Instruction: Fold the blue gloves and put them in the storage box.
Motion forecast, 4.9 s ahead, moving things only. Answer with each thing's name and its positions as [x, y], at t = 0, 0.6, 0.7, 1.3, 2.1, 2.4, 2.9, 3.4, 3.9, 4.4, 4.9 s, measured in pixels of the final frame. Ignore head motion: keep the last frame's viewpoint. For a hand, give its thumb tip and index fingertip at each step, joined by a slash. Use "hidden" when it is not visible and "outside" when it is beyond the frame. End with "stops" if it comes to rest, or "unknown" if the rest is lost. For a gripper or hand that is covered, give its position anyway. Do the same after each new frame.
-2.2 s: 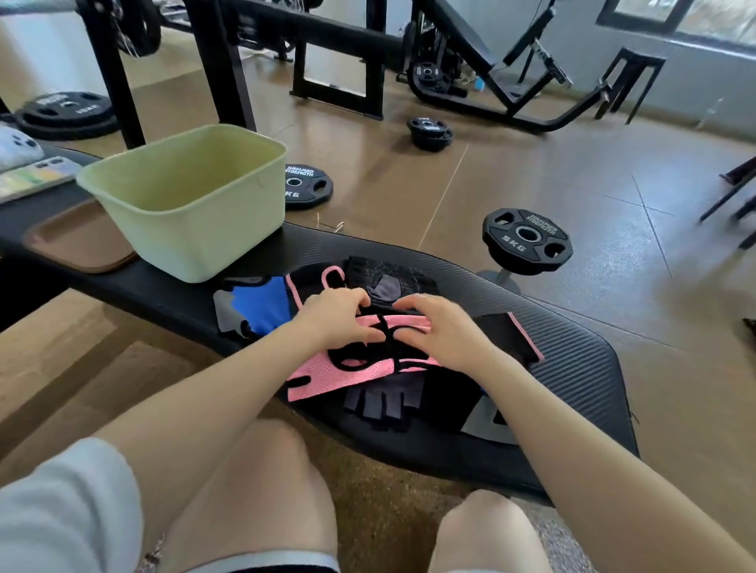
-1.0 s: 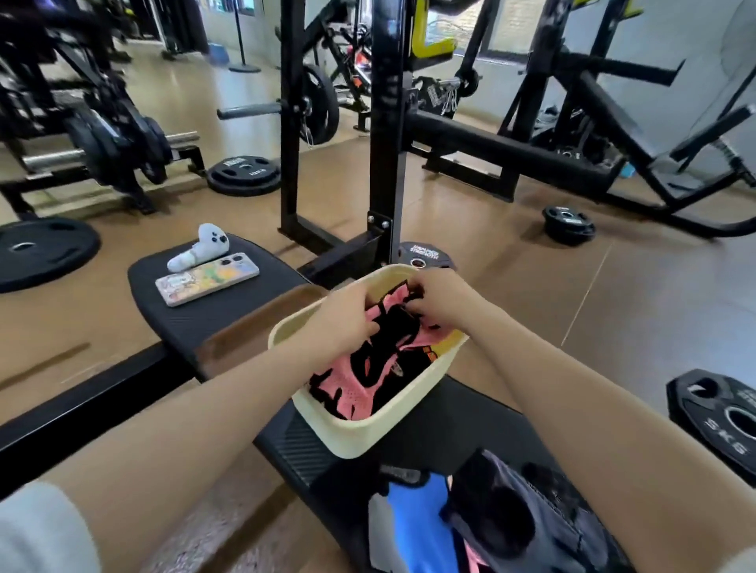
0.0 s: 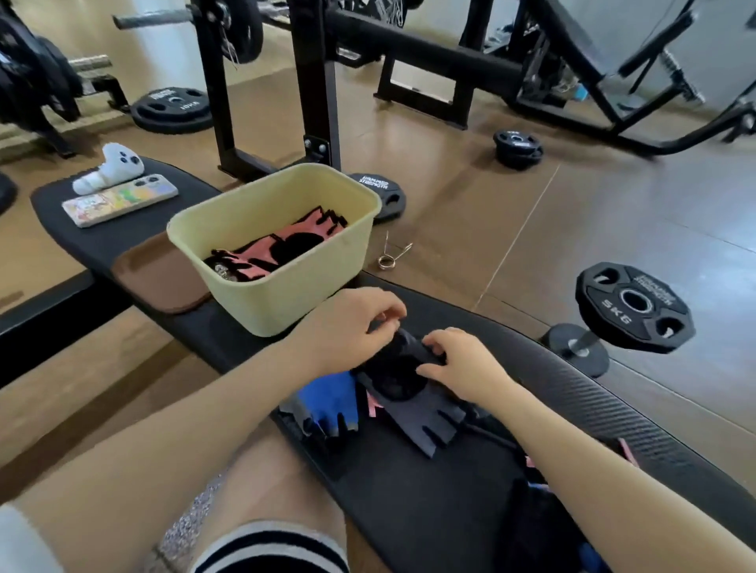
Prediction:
blue and gray glove: [325, 402] [325, 402] [325, 402] [325, 402] [325, 402] [325, 402] [325, 402] [320, 382] [496, 383] [476, 486] [454, 494]
blue and gray glove: [553, 538] [553, 538] [553, 538] [553, 538] outside [644, 420] [593, 551] [607, 538] stops
black glove with pink trim: [585, 461] [585, 461] [585, 461] [585, 469] [680, 504] stops
gray fingerless glove: [409, 388] [459, 364] [459, 383] [439, 449] [501, 526] stops
left hand: [396, 315]/[406, 310] [496, 351]/[509, 342] [514, 382]/[528, 368] [488, 443]/[498, 432] [519, 519]/[514, 446] [510, 510]/[511, 443] [479, 459]/[473, 421] [338, 408]/[325, 398] [454, 403]/[466, 394] [475, 429]/[480, 395] [481, 455]/[437, 434]
right hand: [414, 365]/[419, 344] [528, 405]/[511, 381] [554, 447]/[555, 436] [586, 475]/[586, 433] [565, 515]/[552, 492] [659, 457]/[644, 450] [558, 481]/[542, 474] [440, 437]/[429, 432] [554, 331]/[481, 363] [501, 432]/[487, 408] [483, 447]/[486, 431]

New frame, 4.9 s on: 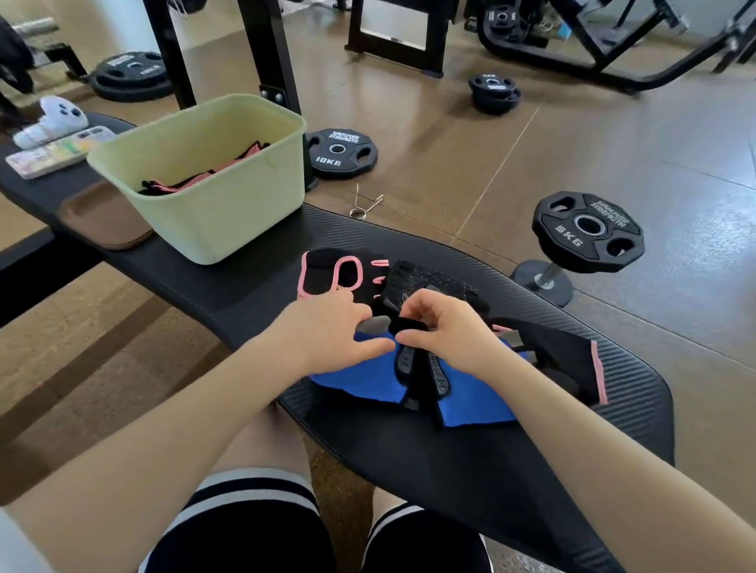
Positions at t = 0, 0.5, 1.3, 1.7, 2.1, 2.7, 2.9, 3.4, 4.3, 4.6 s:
blue and gray glove: [366, 373] [369, 371] [381, 373] [374, 358] [375, 358] [378, 358] [390, 369] [373, 380] [369, 375] [369, 361]
blue and gray glove: [472, 392] [472, 392] [472, 392] [472, 392] [472, 392] [472, 392] [473, 391] [445, 373] [440, 352] [436, 359]
left hand: [390, 339]/[357, 329] [377, 307]/[378, 311] [376, 347]/[378, 338] [394, 384]/[371, 340] [391, 392]/[372, 336] [395, 378]/[399, 319] [378, 370]/[381, 354] [388, 351]/[385, 339] [398, 341]/[396, 333] [402, 368]/[391, 332]
right hand: [397, 336]/[399, 322] [405, 377]/[408, 347] [416, 356]/[409, 343] [394, 365]/[391, 339] [394, 334]/[400, 345] [431, 314]/[426, 304] [440, 367]/[429, 331] [418, 337]/[402, 330] [412, 367]/[399, 367] [410, 322]/[408, 309]

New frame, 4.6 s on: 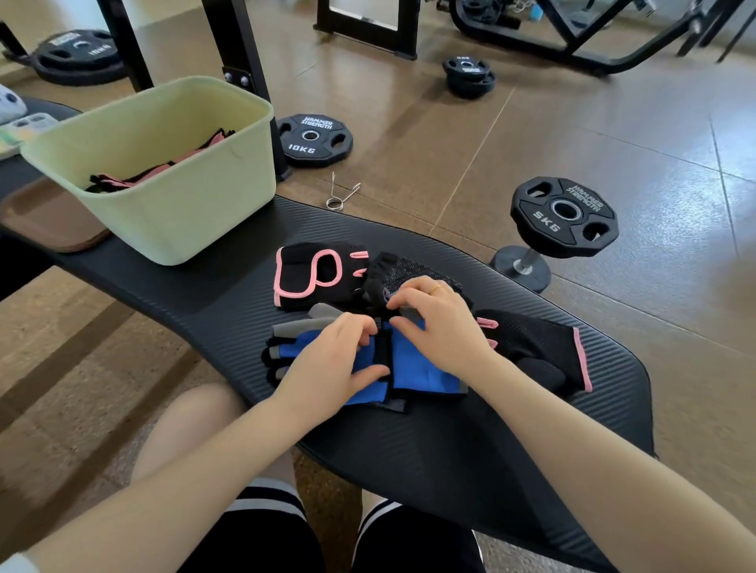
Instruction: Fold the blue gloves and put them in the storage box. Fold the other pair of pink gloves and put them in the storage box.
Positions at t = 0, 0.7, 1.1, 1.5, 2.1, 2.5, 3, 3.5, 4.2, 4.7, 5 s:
blue and gray glove: [352, 364] [346, 365] [347, 363] [349, 366] [335, 383] [316, 348] [84, 114] [142, 183] [150, 180] [125, 176] [125, 176]
blue and gray glove: [422, 360] [427, 386] [423, 386] [436, 363] [424, 393] [394, 357] [201, 91] [198, 167] [200, 163] [198, 156] [198, 156]
black glove with pink trim: [319, 274] [319, 274] [319, 274] [319, 274] [319, 274] [319, 274] [319, 274] [319, 274] [319, 274] [313, 271] [324, 259]
left hand: [386, 367]/[374, 330] [383, 375]/[378, 345] [380, 374]/[379, 346] [382, 374]/[372, 318] [375, 342]/[373, 304] [361, 314]/[349, 307] [97, 67]/[100, 57] [134, 152]/[129, 142] [166, 172]/[170, 173] [293, 261]/[300, 233] [310, 264]/[288, 215]
right hand: [392, 318]/[390, 305] [388, 324]/[390, 306] [386, 321]/[391, 320] [394, 382]/[390, 367] [390, 333]/[395, 316] [360, 327]/[375, 304] [158, 80]/[183, 83] [176, 127]/[174, 118] [186, 115]/[180, 120] [326, 282]/[325, 244] [343, 252]/[341, 232]

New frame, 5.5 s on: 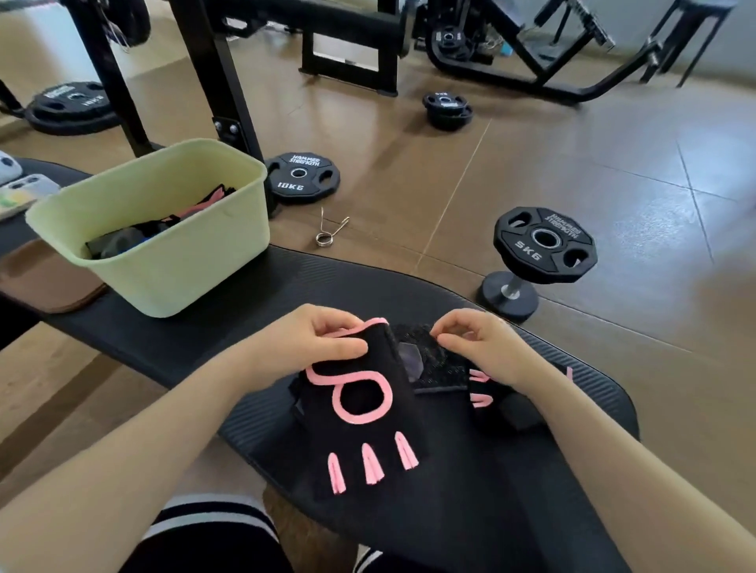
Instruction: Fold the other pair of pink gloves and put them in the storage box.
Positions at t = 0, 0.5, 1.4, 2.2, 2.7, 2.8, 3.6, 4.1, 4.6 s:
black glove with pink trim: [360, 404] [381, 417] [386, 424] [388, 427] [383, 439] [382, 440] [381, 421] [392, 391] [402, 373]
left hand: [369, 348]/[382, 344] [386, 336]/[364, 310] [387, 371]/[393, 367] [387, 390]/[412, 388] [391, 398]/[414, 401] [392, 399]/[415, 399] [436, 364]/[422, 361] [423, 328]/[412, 324] [429, 402]/[421, 364]
right hand: [438, 337]/[431, 337] [459, 371]/[445, 353] [423, 403]/[417, 376] [417, 402]/[411, 382] [425, 434]/[419, 433] [430, 441]/[419, 441] [439, 402]/[432, 396] [457, 460]/[436, 452] [429, 448]/[428, 432]

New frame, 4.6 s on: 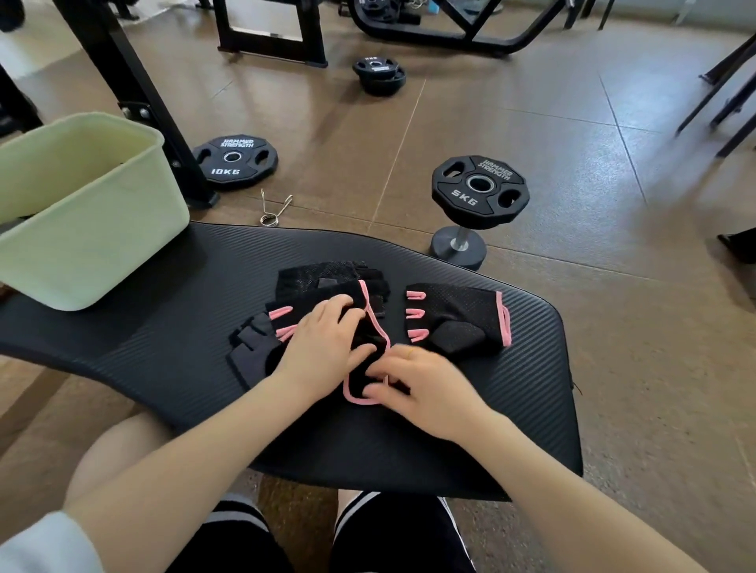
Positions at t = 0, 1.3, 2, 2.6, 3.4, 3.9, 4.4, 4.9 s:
black glove with pink trim: [337, 321] [338, 334] [325, 333] [333, 334] [329, 324] [326, 318] [337, 318] [338, 321]
black glove with pink trim: [457, 318] [426, 351] [398, 327] [397, 327] [407, 312] [407, 309] [409, 317] [417, 314]
left hand: [368, 346]/[357, 312] [368, 363]/[366, 281] [366, 366]/[356, 269] [366, 358]/[379, 293] [333, 319]/[364, 310] [352, 308]/[363, 311] [354, 304]/[353, 296] [361, 325]/[359, 291]
right hand: [363, 382]/[365, 371] [409, 321]/[389, 299] [363, 294]/[370, 287] [383, 290]/[393, 276] [368, 378]/[348, 347] [373, 351]/[356, 334] [371, 289]/[364, 275] [375, 293]/[367, 288]

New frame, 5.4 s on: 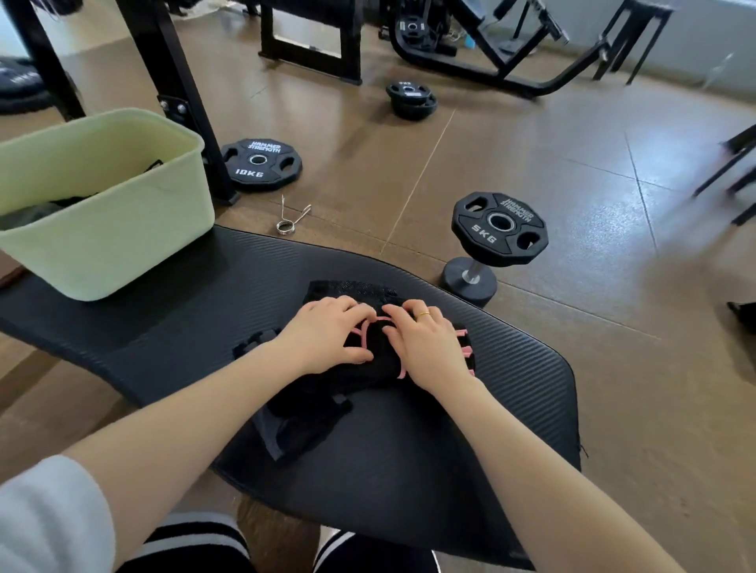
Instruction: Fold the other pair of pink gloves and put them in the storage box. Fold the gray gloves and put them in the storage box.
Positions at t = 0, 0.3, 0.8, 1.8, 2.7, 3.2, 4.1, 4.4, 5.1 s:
black glove with pink trim: [357, 352] [351, 359] [302, 289] [63, 218] [43, 212] stops
black glove with pink trim: [437, 352] [427, 356] [379, 297] [131, 195] [140, 180] stops
gray fingerless glove: [293, 408] [293, 408] [293, 408] [293, 408] [311, 399] [330, 383] [327, 379] [321, 367] [327, 369]
left hand: [374, 351]/[374, 311] [368, 330]/[349, 303] [319, 271]/[309, 259] [78, 203]/[86, 206] [211, 260]/[234, 242] [318, 344]/[323, 326] [333, 360]/[346, 351] [341, 392]/[340, 374] [340, 397]/[338, 393]
right hand: [386, 326]/[389, 302] [394, 353]/[410, 309] [354, 282]/[369, 266] [109, 186]/[106, 166] [269, 349]/[296, 328] [333, 344]/[322, 327] [341, 385]/[355, 349] [356, 405]/[367, 383] [340, 380]/[357, 372]

